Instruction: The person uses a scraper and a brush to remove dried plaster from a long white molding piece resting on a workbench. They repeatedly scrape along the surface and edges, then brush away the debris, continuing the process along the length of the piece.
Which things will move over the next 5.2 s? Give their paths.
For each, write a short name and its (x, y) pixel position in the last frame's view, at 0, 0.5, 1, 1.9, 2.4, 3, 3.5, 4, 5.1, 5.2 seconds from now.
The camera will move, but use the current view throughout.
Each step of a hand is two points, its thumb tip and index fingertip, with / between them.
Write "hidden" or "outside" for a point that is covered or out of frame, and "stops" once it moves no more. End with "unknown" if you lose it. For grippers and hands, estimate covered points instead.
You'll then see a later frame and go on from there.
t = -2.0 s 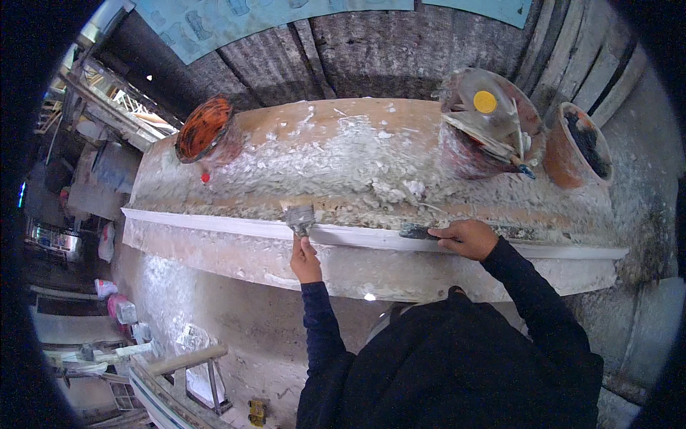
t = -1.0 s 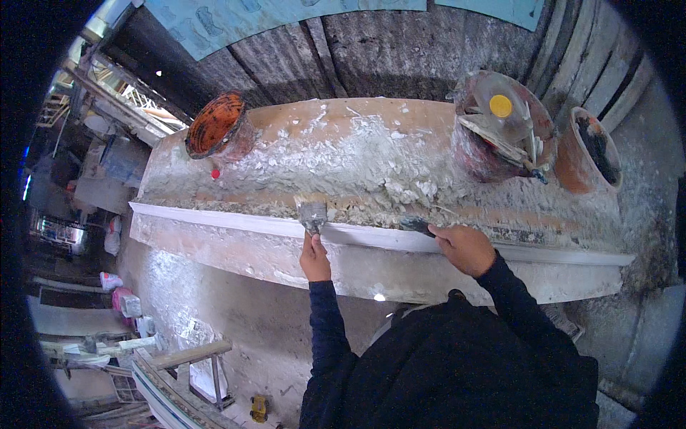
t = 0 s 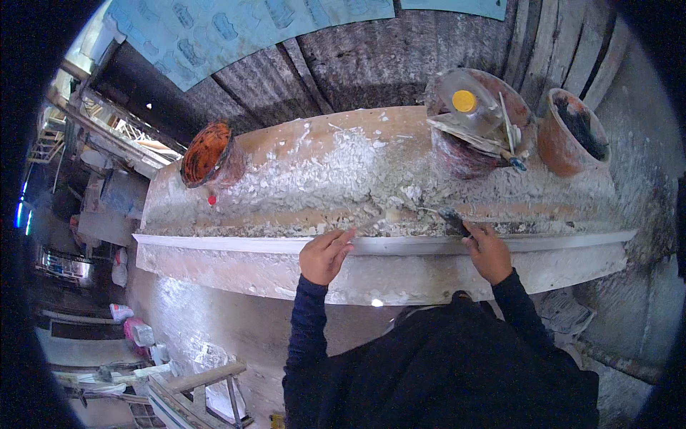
plaster-crusted paintbrush: (350, 219) (333, 211) (318, 205) (322, 214) stops
dark-handled scraper: (451, 220) (449, 224) (409, 231) (400, 231) (406, 230) (396, 226) (380, 228) (377, 221) (370, 226) (367, 227)
left hand: (351, 248)/(352, 230) (335, 238)/(346, 224) (312, 225)/(302, 223) (329, 235)/(316, 237) stops
right hand: (465, 240)/(466, 222) (462, 243)/(462, 224) (433, 253)/(427, 236) (420, 252)/(415, 241) (426, 250)/(421, 238) (414, 242)/(411, 233) (398, 242)/(397, 235) (395, 234)/(395, 232) (389, 237)/(387, 233) (388, 234)/(387, 230)

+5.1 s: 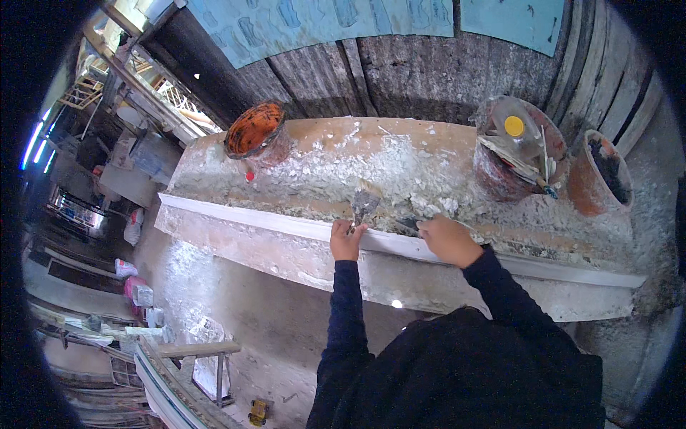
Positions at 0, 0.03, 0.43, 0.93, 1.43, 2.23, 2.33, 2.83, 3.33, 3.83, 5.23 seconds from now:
plaster-crusted paintbrush: (364, 204) (361, 205) (357, 202) (356, 199) (356, 195) (314, 196) (315, 196) (323, 199) (319, 200) (294, 204) (235, 214)
dark-handled scraper: (409, 223) (407, 223) (428, 214) (447, 226) (431, 230) (398, 235) (392, 236) (404, 240) (377, 233) (361, 227) (282, 213)
left hand: (365, 226)/(351, 227) (363, 227)/(350, 228) (360, 225)/(346, 226) (359, 224)/(345, 224) (359, 218)/(344, 215) (316, 213)/(305, 208) (314, 215)/(303, 210) (323, 219)/(314, 214) (319, 219)/(309, 213) (299, 220)/(293, 215) (240, 226)/(239, 227)
right hand: (425, 237)/(423, 233) (425, 233)/(424, 229) (444, 227)/(444, 226) (458, 241)/(461, 242) (443, 246)/(448, 245) (419, 255)/(403, 242) (414, 256)/(399, 243) (422, 263)/(411, 249) (396, 253)/(381, 239) (384, 248)/(367, 233) (297, 224)/(287, 218)

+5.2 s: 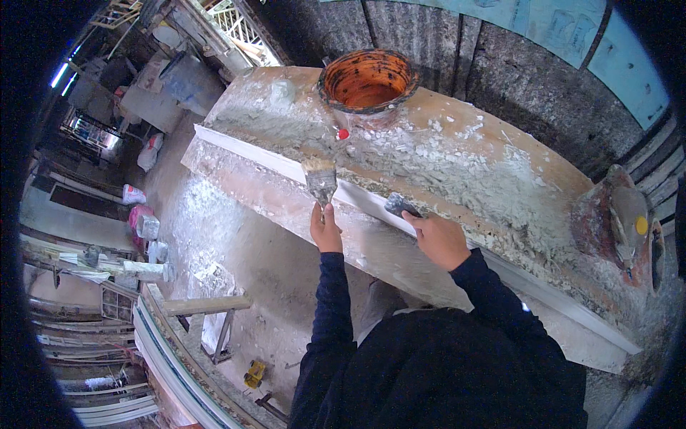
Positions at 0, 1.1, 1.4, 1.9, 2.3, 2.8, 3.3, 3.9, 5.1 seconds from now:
plaster-crusted paintbrush: (320, 184) (307, 198) (378, 219) (276, 192) (288, 197) (334, 203) (239, 182) (239, 177) (246, 161)
dark-handled scraper: (402, 208) (371, 198) (436, 189) (407, 200) (361, 190) (364, 187) (370, 198) (318, 173) (294, 166)
left hand: (328, 204)/(319, 201) (301, 216)/(308, 215) (359, 234)/(361, 224) (272, 211)/(270, 207) (283, 214)/(279, 212) (320, 222)/(317, 215) (243, 195)/(241, 197) (235, 190)/(234, 191) (234, 175)/(237, 174)
right hand: (420, 229)/(406, 216) (386, 220)/(373, 205) (439, 218)/(439, 198) (412, 230)/(409, 208) (374, 212)/(366, 196) (381, 210)/(371, 193) (385, 218)/(375, 201) (329, 193)/(321, 179) (299, 184)/(296, 170)

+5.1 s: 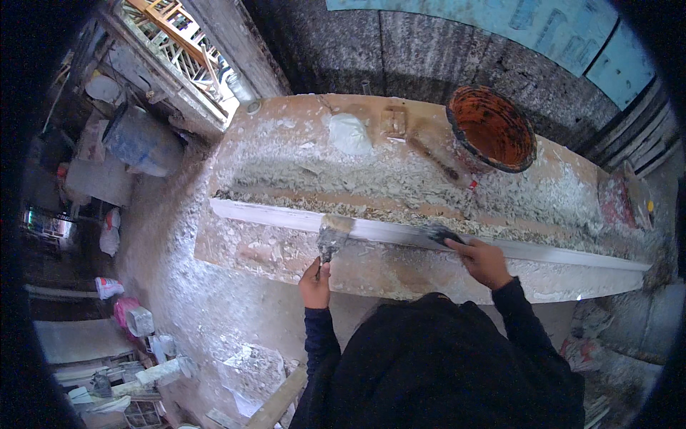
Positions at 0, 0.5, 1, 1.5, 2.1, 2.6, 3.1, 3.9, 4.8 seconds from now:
plaster-crusted paintbrush: (331, 237) (346, 210) (359, 189) (355, 188) (359, 185) (362, 185) (355, 185) (350, 185) (347, 182)
dark-handled scraper: (443, 236) (460, 240) (472, 242) (474, 245) (466, 242) (458, 233) (444, 235) (482, 242) (441, 235)
left hand: (327, 263)/(317, 258) (347, 233)/(339, 225) (359, 213)/(349, 209) (357, 212)/(348, 208) (358, 210)/(352, 205) (361, 209)/(354, 205) (358, 209)/(349, 207) (354, 208)/(345, 208) (352, 206)/(344, 204)
right hand: (462, 255)/(451, 241) (477, 259)/(467, 246) (489, 262)/(478, 247) (491, 264)/(480, 252) (482, 262)/(470, 247) (474, 252)/(464, 239) (463, 253)/(451, 239) (496, 262)/(486, 247) (459, 253)/(446, 240)

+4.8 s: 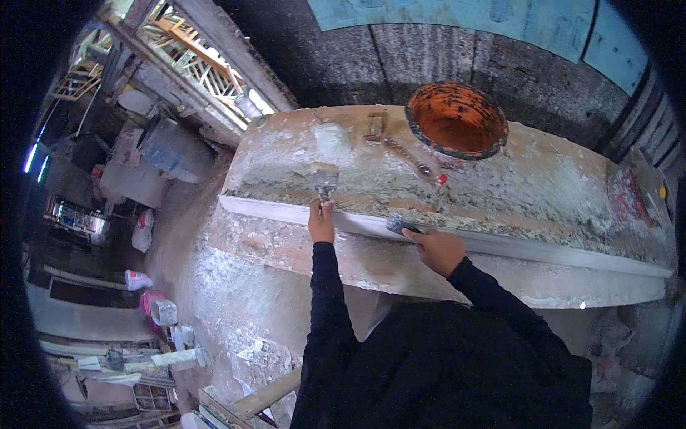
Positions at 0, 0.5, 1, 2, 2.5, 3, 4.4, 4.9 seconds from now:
plaster-crusted paintbrush: (324, 182) (310, 186) (258, 188) (242, 189) (242, 194) (241, 192) (240, 193) (227, 189)
dark-handled scraper: (402, 226) (353, 221) (320, 215) (300, 210) (344, 220) (317, 212) (287, 205) (282, 207)
left hand: (327, 202)/(323, 202) (309, 207)/(310, 206) (257, 204)/(256, 203) (243, 204)/(242, 202) (242, 208)/(242, 206) (241, 207)/(240, 205) (242, 209)/(241, 208) (227, 206)/(230, 204)
right hand: (421, 245)/(407, 232) (369, 237)/(356, 226) (336, 228)/(323, 218) (315, 221)/(306, 213) (356, 232)/(350, 220) (326, 221)/(322, 210) (296, 207)/(297, 206) (291, 210)/(292, 205)

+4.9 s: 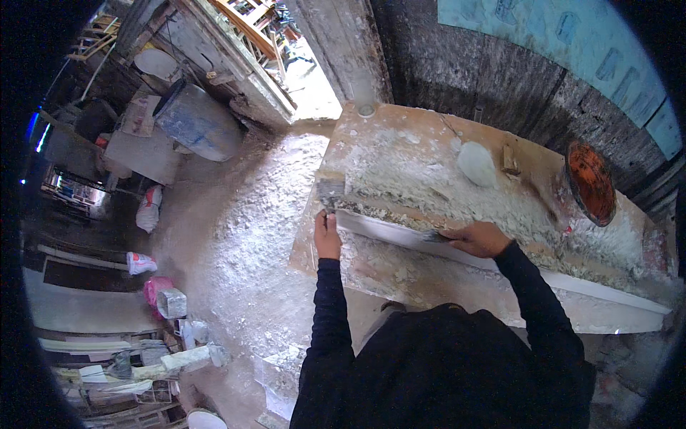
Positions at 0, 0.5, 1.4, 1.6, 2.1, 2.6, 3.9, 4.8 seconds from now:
plaster-crusted paintbrush: (329, 191) (335, 190) (325, 207) (324, 202) (319, 199) (321, 200) (345, 171) (333, 206)
dark-handled scraper: (434, 236) (433, 229) (363, 217) (356, 210) (343, 206) (447, 236) (450, 216) (452, 215)
long white plaster molding: (524, 272) (524, 272) (524, 272) (524, 272) (524, 272) (524, 272) (522, 248) (532, 252)
left hand: (331, 215)/(327, 211) (331, 210)/(332, 206) (322, 224)/(328, 221) (321, 220)/(328, 219) (321, 219)/(328, 221) (322, 219)/(329, 224) (352, 196)/(339, 189) (341, 225)/(333, 222)
right hand: (453, 244)/(445, 234) (437, 233)/(433, 231) (378, 223)/(373, 215) (370, 218)/(365, 210) (356, 215)/(352, 206) (458, 258)/(456, 231) (459, 230)/(460, 230) (465, 237)/(466, 224)

